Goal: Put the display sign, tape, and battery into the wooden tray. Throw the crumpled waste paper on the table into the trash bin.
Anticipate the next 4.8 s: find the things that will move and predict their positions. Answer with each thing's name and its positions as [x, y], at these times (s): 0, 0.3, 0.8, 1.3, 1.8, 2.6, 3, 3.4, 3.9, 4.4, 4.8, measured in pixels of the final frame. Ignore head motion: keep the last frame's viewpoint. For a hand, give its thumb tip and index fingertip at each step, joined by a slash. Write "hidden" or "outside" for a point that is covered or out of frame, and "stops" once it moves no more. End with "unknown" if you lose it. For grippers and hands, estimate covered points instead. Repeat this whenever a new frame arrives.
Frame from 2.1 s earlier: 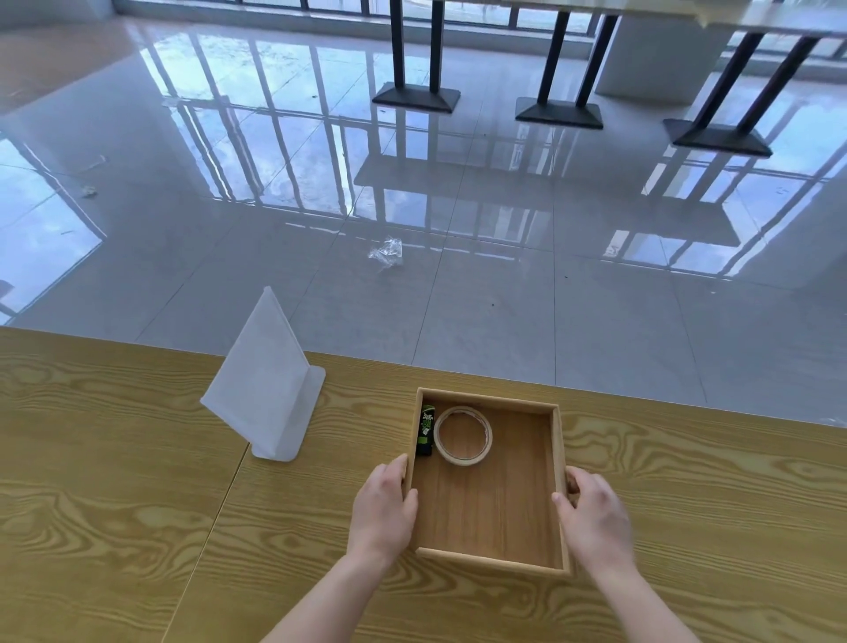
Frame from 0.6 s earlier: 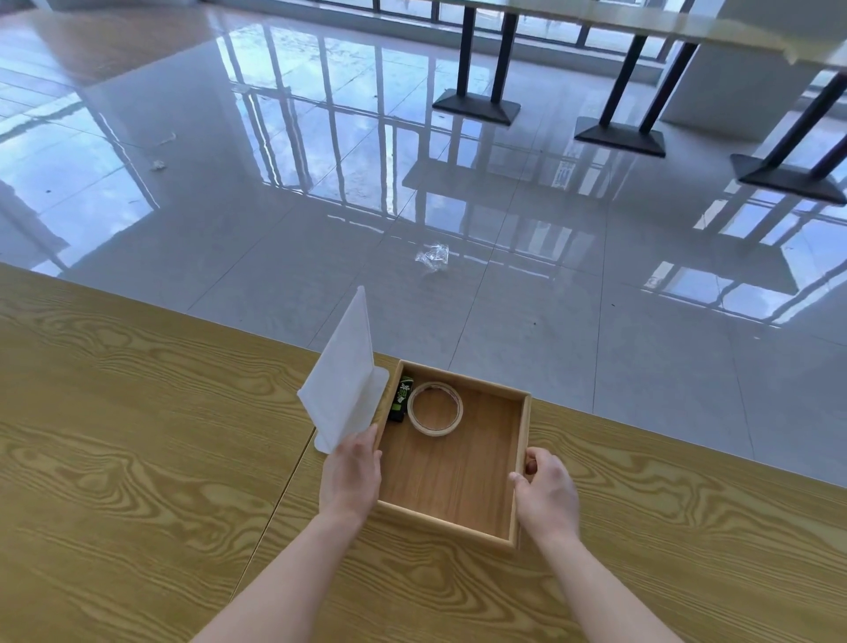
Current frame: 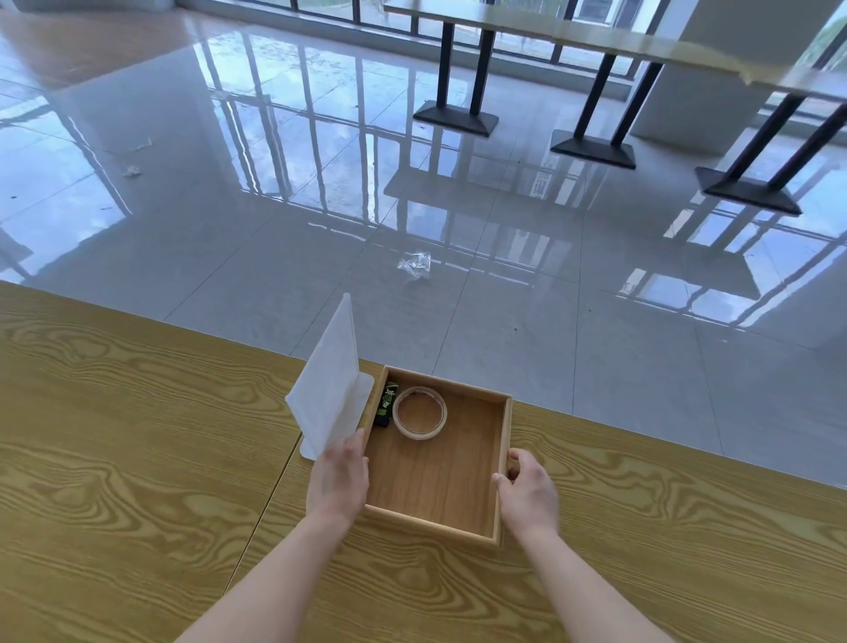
left hand: [364, 455]/[362, 433] [377, 471]/[375, 434] [431, 499]/[424, 448] [523, 592]/[519, 519] outside outside outside outside outside outside outside
right hand: [499, 471]/[511, 448] [498, 474]/[516, 454] [514, 505]/[532, 471] [584, 619]/[611, 570] outside outside outside outside outside outside outside

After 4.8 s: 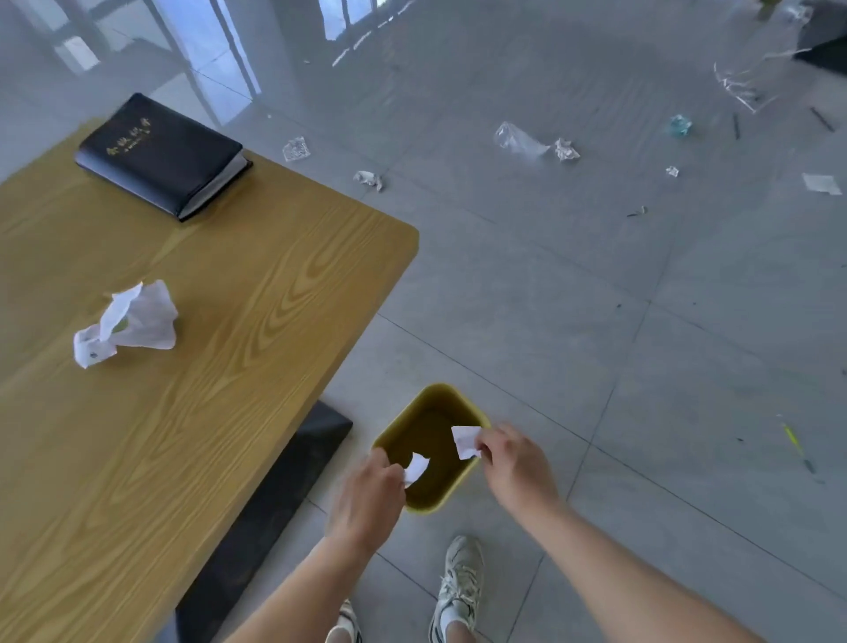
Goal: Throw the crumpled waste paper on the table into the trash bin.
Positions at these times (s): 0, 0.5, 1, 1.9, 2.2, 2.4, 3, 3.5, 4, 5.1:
small white paper scrap: [466, 441] [448, 456] [444, 454] [444, 433] stops
left hand: [406, 470]/[407, 474] [412, 461]/[411, 472] [406, 458]/[412, 458] [418, 463]/[413, 453] [431, 464]/[422, 436] [428, 466]/[419, 434] [369, 454]/[350, 393] [166, 503]/[110, 434] [16, 437]/outside [49, 366]/[53, 355]
right hand: [490, 445]/[483, 447] [468, 450]/[461, 452] [463, 449]/[455, 445] [460, 452]/[462, 440] [469, 453]/[471, 435] [474, 453]/[478, 425] [454, 426]/[459, 377] [289, 412]/[284, 352] [118, 354]/[127, 316] [158, 279]/[160, 275]

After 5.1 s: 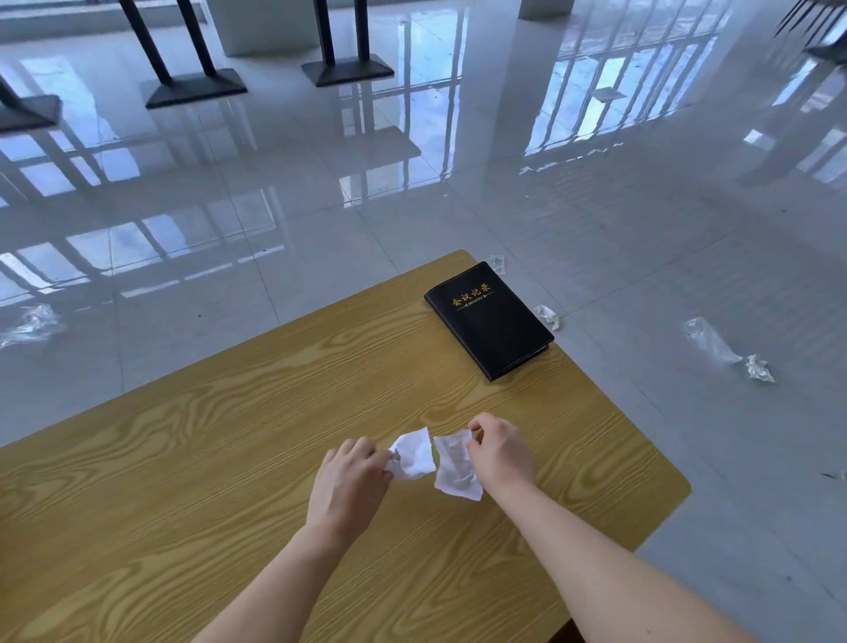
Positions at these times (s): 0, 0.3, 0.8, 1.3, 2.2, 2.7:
crumpled white paper with dark mark: [412, 455] [430, 453] [475, 466] [585, 561] outside outside
wrinkled white paper sheet: [458, 465] [480, 473] [527, 508] [642, 612] outside outside
left hand: [387, 476]/[390, 466] [405, 480]/[404, 477] [444, 487]/[449, 476] [551, 587]/[555, 576] outside outside
right hand: [475, 436]/[473, 429] [496, 441]/[497, 434] [548, 475]/[550, 462] [665, 573]/[664, 559] outside outside

